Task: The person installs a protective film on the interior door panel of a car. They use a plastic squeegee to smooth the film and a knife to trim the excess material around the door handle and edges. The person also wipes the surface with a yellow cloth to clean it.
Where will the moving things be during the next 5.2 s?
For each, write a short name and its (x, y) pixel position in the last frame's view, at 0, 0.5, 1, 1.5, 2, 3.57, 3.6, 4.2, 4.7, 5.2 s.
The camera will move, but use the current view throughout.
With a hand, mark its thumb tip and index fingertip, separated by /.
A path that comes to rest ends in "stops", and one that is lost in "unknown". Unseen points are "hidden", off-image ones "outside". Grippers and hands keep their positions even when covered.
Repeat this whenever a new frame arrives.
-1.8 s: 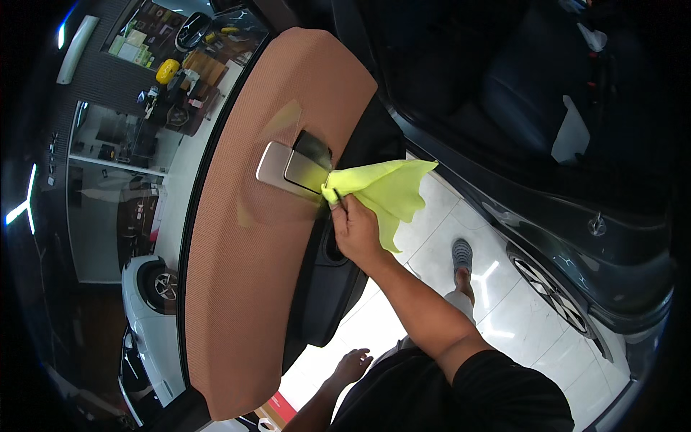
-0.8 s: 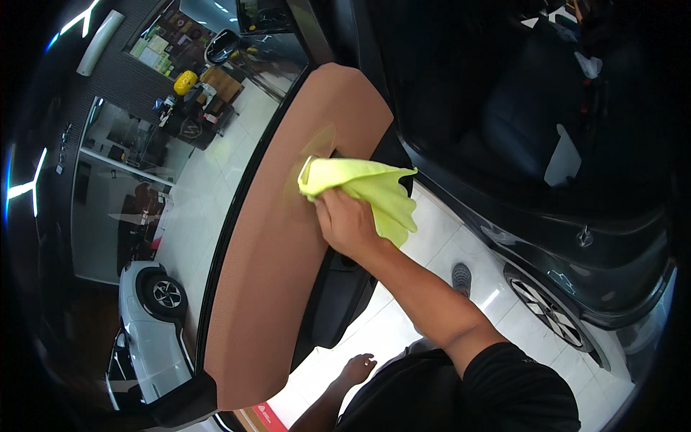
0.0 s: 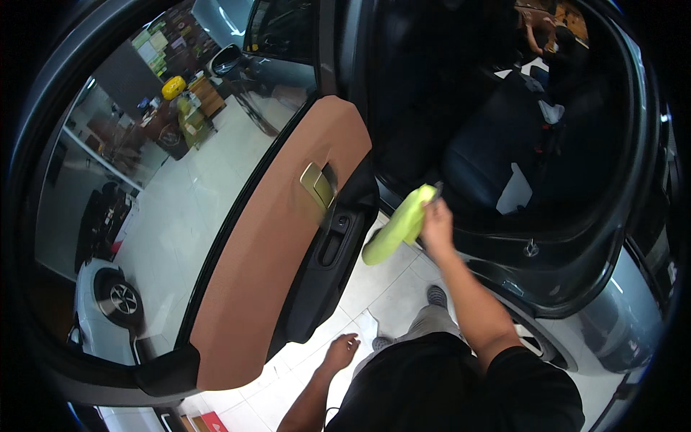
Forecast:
yellow microfiber cloth: (399, 225) (512, 159) (509, 166) stops
metal utility knife: (437, 193) (517, 113) (421, 228) (354, 212) (339, 204) (327, 208) (327, 208) (329, 207) stops
left hand: (359, 342)/(357, 337) (329, 288)/(317, 271) (337, 282)/(322, 264) stops
right hand: (424, 202)/(422, 205) (513, 119)/(514, 118) (426, 240)/(420, 229) (358, 228)/(357, 224) (348, 221)/(345, 209) (335, 221)/(328, 201) (335, 221)/(327, 201) (338, 221)/(330, 200) (341, 220)/(332, 202) (342, 224)/(332, 205)

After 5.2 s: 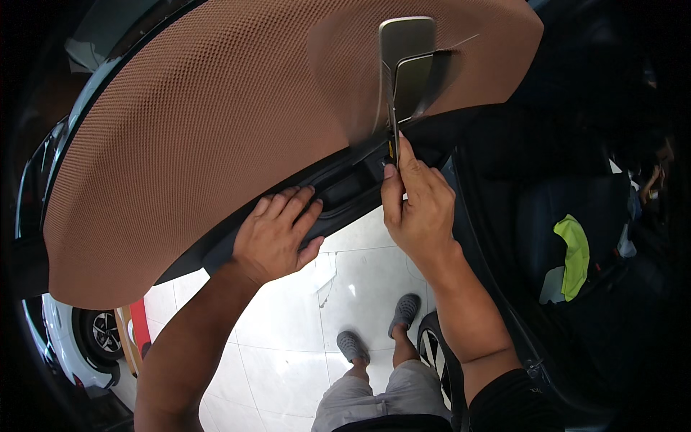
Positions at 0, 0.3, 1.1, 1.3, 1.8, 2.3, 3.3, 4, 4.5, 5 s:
metal utility knife: (393, 138) (392, 144) (386, 160) (386, 162) (385, 166) (384, 171) (389, 176) (393, 172) (397, 166) (410, 143)
left hand: (317, 239)/(315, 202) (318, 239)/(316, 202) (315, 238)/(313, 202) (315, 237)/(314, 200) (313, 237)/(313, 201) (312, 236)/(314, 200) (310, 236)/(312, 199) (304, 237)/(308, 200) (306, 236)/(307, 200) (302, 237)/(301, 199)
right hand: (391, 169)/(400, 130) (390, 174)/(398, 137) (383, 187)/(390, 155) (382, 190)/(391, 159) (385, 192)/(391, 162) (382, 198)/(390, 167) (392, 200)/(397, 168) (403, 188)/(400, 160) (412, 181)/(405, 155) (431, 158)/(422, 134)

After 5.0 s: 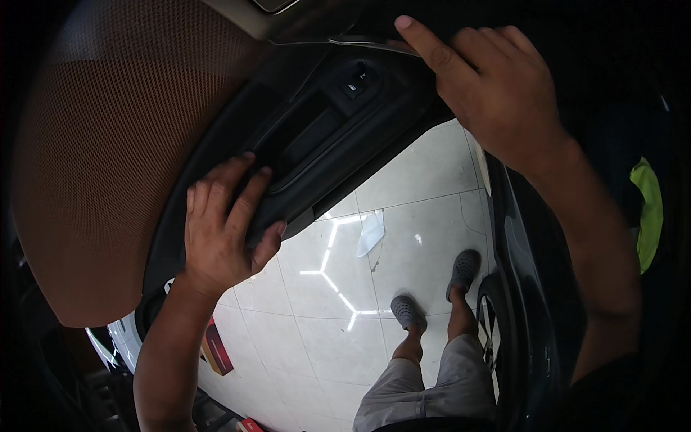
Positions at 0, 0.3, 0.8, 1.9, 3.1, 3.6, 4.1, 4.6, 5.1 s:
metal utility knife: (399, 49) (405, 38) (410, 11) outside outside outside outside outside outside
left hand: (277, 219)/(261, 170) (278, 217)/(260, 167) (273, 218)/(261, 169) (274, 216)/(260, 167) (277, 218)/(263, 169) (281, 216)/(262, 169) (355, 57)/(384, 43) (369, 17)/(391, 7) (379, 13)/(388, 7)
right hand: (444, 67)/(410, 27) (454, 52)/(423, 12) (456, 25)/outside outside (503, 4)/outside (523, 8)/outside outside unknown

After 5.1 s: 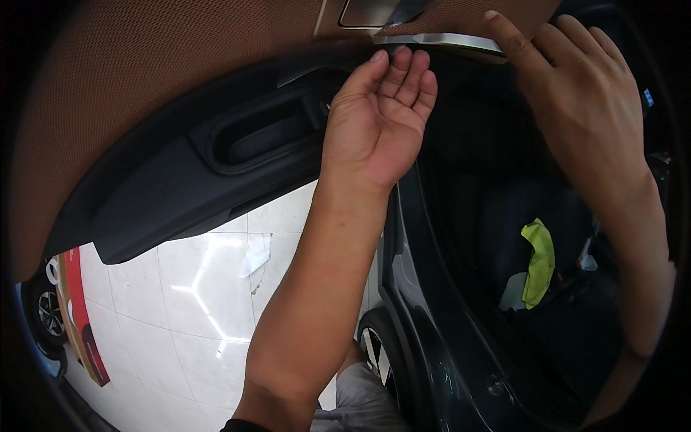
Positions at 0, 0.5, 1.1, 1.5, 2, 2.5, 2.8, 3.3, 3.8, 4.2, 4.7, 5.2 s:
metal utility knife: (475, 43) (480, 32) (477, 14) (477, 12) (475, 15) (464, 29) (480, 18) (604, 118) (500, 133) (478, 149) (457, 72) (406, 64)
clear protective film: (340, 30) (340, 30) (347, 27) (357, 26) (362, 18) (369, 8) (376, 4) outside outside outside outside outside
left hand: (379, 56)/(387, 54) (385, 51)/(389, 53) (394, 47)/(398, 51) (404, 43)/(408, 44) (408, 47)/(410, 50) (409, 50)/(413, 53) (414, 49)/(419, 54) (391, 56)/(396, 60) (370, 47)/(376, 51) (372, 49)/(373, 52) (367, 53)/(371, 56) (324, 67)/outside
right hand: (538, 64)/(495, 11) (551, 54)/outside (559, 33)/outside (561, 24)/outside (557, 8)/outside (545, 32)/(528, 9) (552, 15)/(546, 4) (617, 165)/(590, 158) (493, 151)/(471, 134) (475, 171)/(455, 157) (417, 74)/(422, 62) (360, 60)/(371, 61)

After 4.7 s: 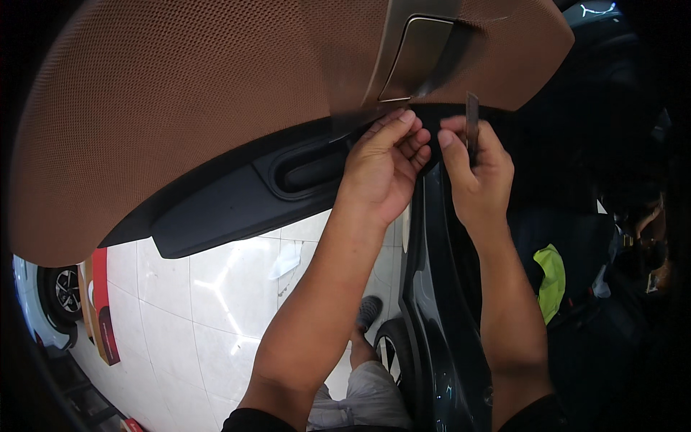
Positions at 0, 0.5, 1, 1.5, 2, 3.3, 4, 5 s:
metal utility knife: (472, 132) (434, 118) (429, 117) (415, 132) (381, 145) (451, 260) (434, 287) (533, 37)
clear protective film: (394, 59) (364, 53) (362, 41) (348, 32) (306, 58) outside hidden outside
left hand: (403, 112)/(406, 111) (372, 131)/(410, 73) (393, 98)/(430, 36) (387, 97)/(419, 32) (339, 164)/(370, 127) unknown
right hand: (441, 133)/(446, 122) (398, 115)/(406, 115) (397, 112)/(393, 116) (383, 130)/(379, 133) (354, 144)/(344, 149) (435, 270)/(433, 252) (427, 301)/(429, 274) (568, 67)/(558, 30)

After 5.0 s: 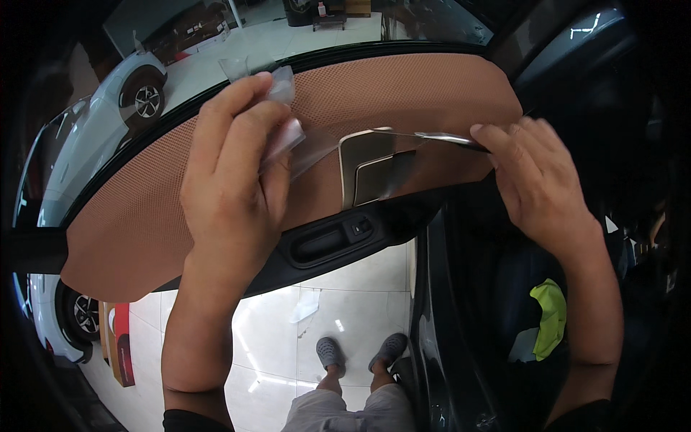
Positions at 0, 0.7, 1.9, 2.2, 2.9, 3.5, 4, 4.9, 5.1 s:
metal utility knife: (459, 141) (422, 77) (408, 47) (404, 42) (407, 40) (403, 34) stops
clear protective film: (308, 143) (310, 120) (291, 105) (290, 104) (289, 103) (285, 99) stops
left hand: (285, 131)/(283, 110) (282, 97)/(273, 84) (274, 80)/(267, 65) (270, 81)/(263, 65) (267, 76)/(260, 60) (268, 73)/(263, 54) unknown
right hand: (497, 155)/(480, 130) (412, 48)/(399, 28) (452, 42)/(425, 8) (445, 42)/(415, 7) (466, 56)/(430, 21) (470, 54)/(430, 18) (476, 52)/(434, 18) (482, 49)/(435, 14) (483, 47)/(435, 14)

